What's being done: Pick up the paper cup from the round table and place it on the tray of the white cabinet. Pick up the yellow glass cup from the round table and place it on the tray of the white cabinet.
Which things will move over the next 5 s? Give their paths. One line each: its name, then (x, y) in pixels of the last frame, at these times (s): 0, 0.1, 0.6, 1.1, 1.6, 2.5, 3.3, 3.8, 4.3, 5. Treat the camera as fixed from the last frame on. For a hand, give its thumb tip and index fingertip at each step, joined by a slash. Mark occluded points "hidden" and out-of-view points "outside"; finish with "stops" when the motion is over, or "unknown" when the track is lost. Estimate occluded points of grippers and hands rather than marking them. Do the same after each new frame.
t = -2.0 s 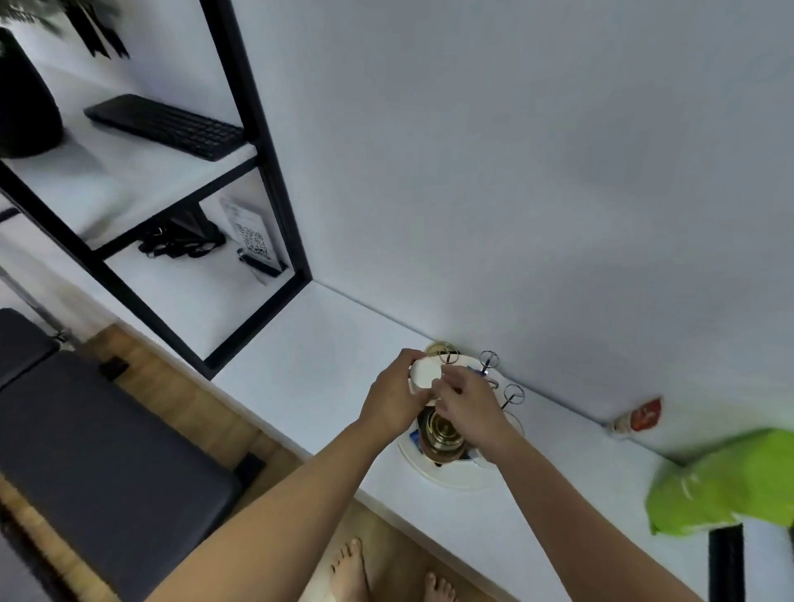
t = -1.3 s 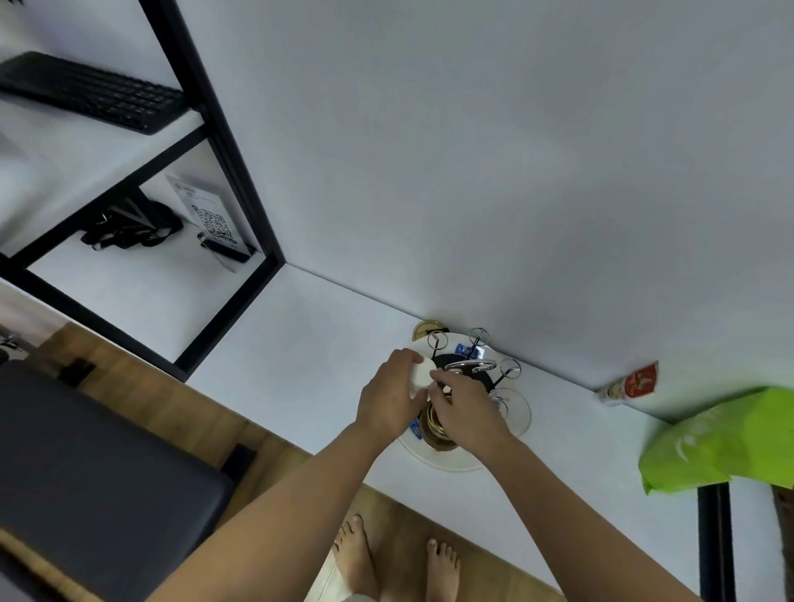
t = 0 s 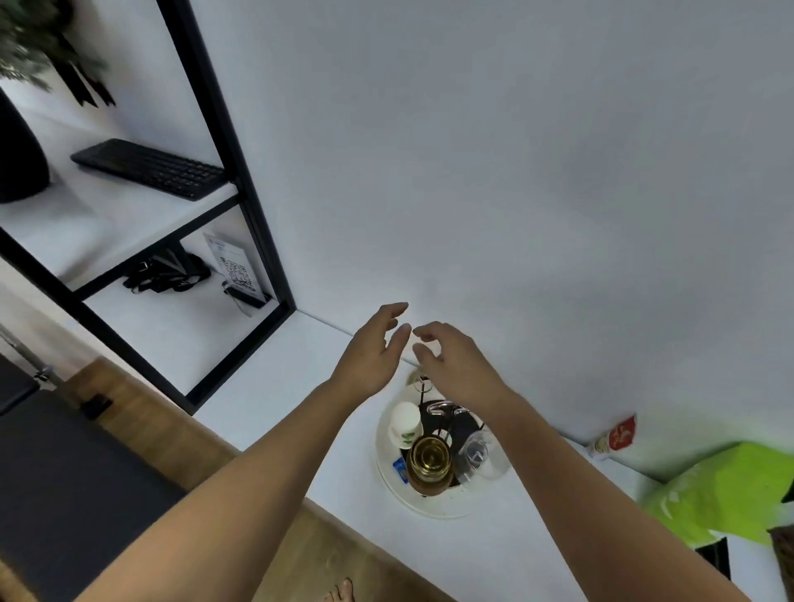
left hand: (404, 325)/(405, 305) (408, 289)/(407, 266) (391, 248)/(382, 212) (61, 424)/(63, 351) unknown
right hand: (418, 343)/(415, 329) (422, 308)/(421, 287) (414, 263)/(424, 216) (140, 416)/(129, 356) unknown

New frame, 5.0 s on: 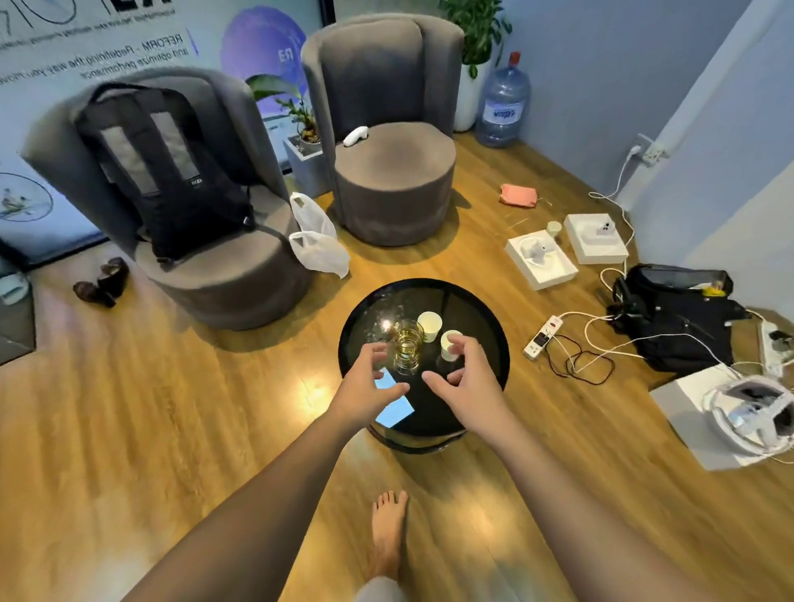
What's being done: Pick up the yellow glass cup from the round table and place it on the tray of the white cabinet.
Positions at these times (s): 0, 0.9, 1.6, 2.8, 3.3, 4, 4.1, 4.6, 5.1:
yellow glass cup: (407, 344) (405, 333) (410, 282) hidden hidden hidden hidden hidden hidden
left hand: (412, 385)/(389, 346) (409, 352)/(399, 327) (418, 306)/(407, 276) unknown
right hand: (422, 373)/(446, 336) (397, 339)/(419, 309) (397, 285)/(427, 255) unknown

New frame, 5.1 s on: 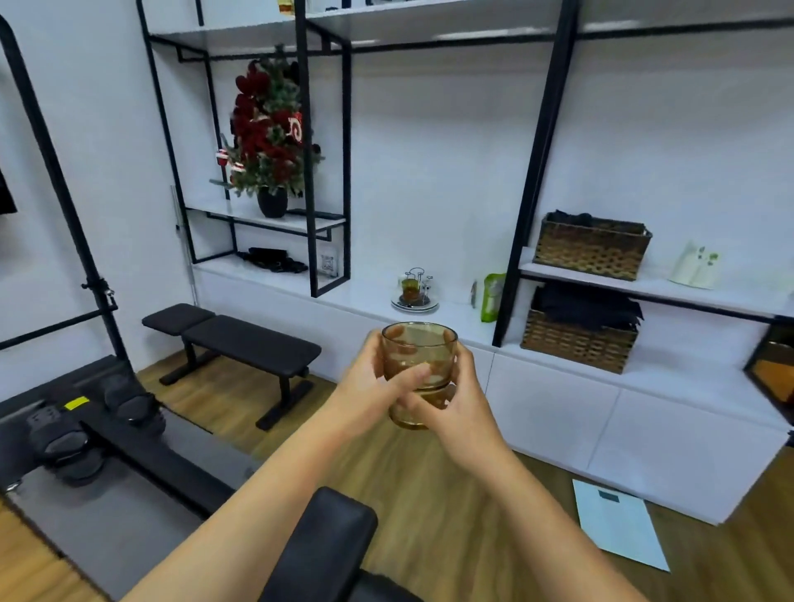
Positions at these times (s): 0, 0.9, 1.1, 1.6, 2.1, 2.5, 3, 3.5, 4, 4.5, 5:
yellow glass cup: (418, 370) (506, 235) (509, 228) (486, 220) (453, 211) (444, 215) (441, 236) (434, 252) (429, 264) (429, 269) (432, 271)
left hand: (429, 365)/(409, 338) (498, 240)/(483, 243) (499, 235)/(484, 238) (478, 227)/(463, 217) (450, 221)/(447, 213) (442, 229)/(442, 220) (436, 248)/(438, 244) (431, 254)/(431, 261) (429, 268)/(428, 271) (426, 274)/(425, 270) (428, 274)/(425, 276)
right hand: (394, 391)/(433, 334) (499, 254)/(498, 257) (507, 242)/(500, 247) (484, 234)/(481, 237) (456, 224)/(456, 226) (449, 222)/(455, 221) (439, 245)/(446, 240) (431, 261)/(437, 257) (426, 276)/(429, 270) (425, 281)/(430, 276) (427, 281)/(434, 278)

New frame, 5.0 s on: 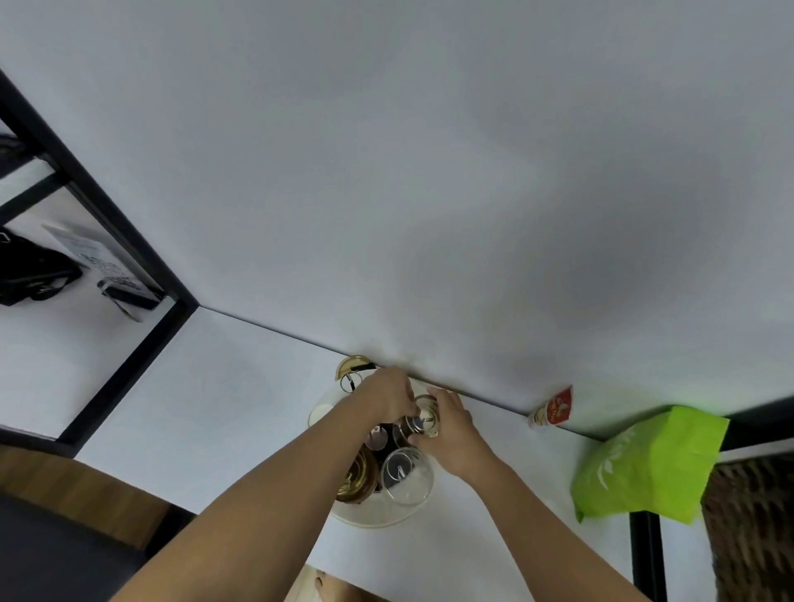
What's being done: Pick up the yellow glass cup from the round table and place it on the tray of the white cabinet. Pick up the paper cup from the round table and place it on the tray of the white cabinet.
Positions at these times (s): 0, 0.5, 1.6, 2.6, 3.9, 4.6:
yellow glass cup: (423, 416) (430, 436) hidden hidden hidden hidden
left hand: (408, 410)/(397, 416) (427, 328)/(415, 284) unknown
right hand: (408, 436)/(426, 389) (419, 351)/(431, 304) unknown

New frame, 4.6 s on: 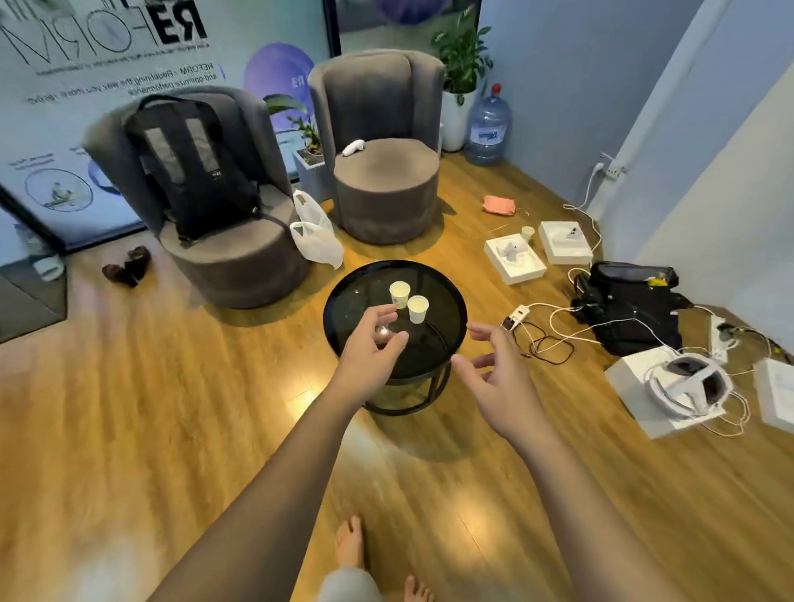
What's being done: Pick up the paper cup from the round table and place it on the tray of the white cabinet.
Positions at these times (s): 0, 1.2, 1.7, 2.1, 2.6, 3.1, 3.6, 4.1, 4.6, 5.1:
white paper cup: (418, 309) (418, 308) (448, 256) (550, 131) outside outside hidden hidden hidden hidden
left hand: (404, 330)/(399, 304) (417, 321)/(411, 303) (448, 265)/(444, 251) (544, 159)/(546, 119) outside outside unknown
right hand: (455, 353)/(468, 322) (411, 316)/(431, 297) (441, 259)/(461, 246) (540, 132)/(584, 105) outside outside unknown

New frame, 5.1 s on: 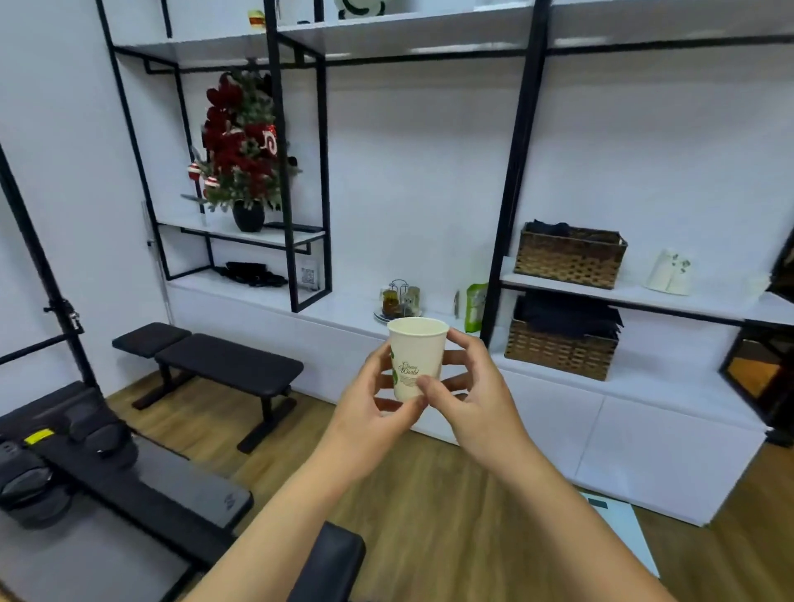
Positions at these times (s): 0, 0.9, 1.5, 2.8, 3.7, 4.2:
white paper cup: (417, 355) (483, 250) (428, 232) (396, 255) (392, 280) (392, 276)
left hand: (426, 388)/(411, 338) (480, 272)/(460, 255) (420, 241)/(412, 232) (394, 265)/(391, 260) (392, 285)/(390, 285) (389, 264)/(386, 265)
right hand: (419, 374)/(441, 327) (471, 269)/(480, 260) (427, 244)/(431, 240) (396, 263)/(397, 256) (392, 286)/(394, 283) (391, 270)/(394, 266)

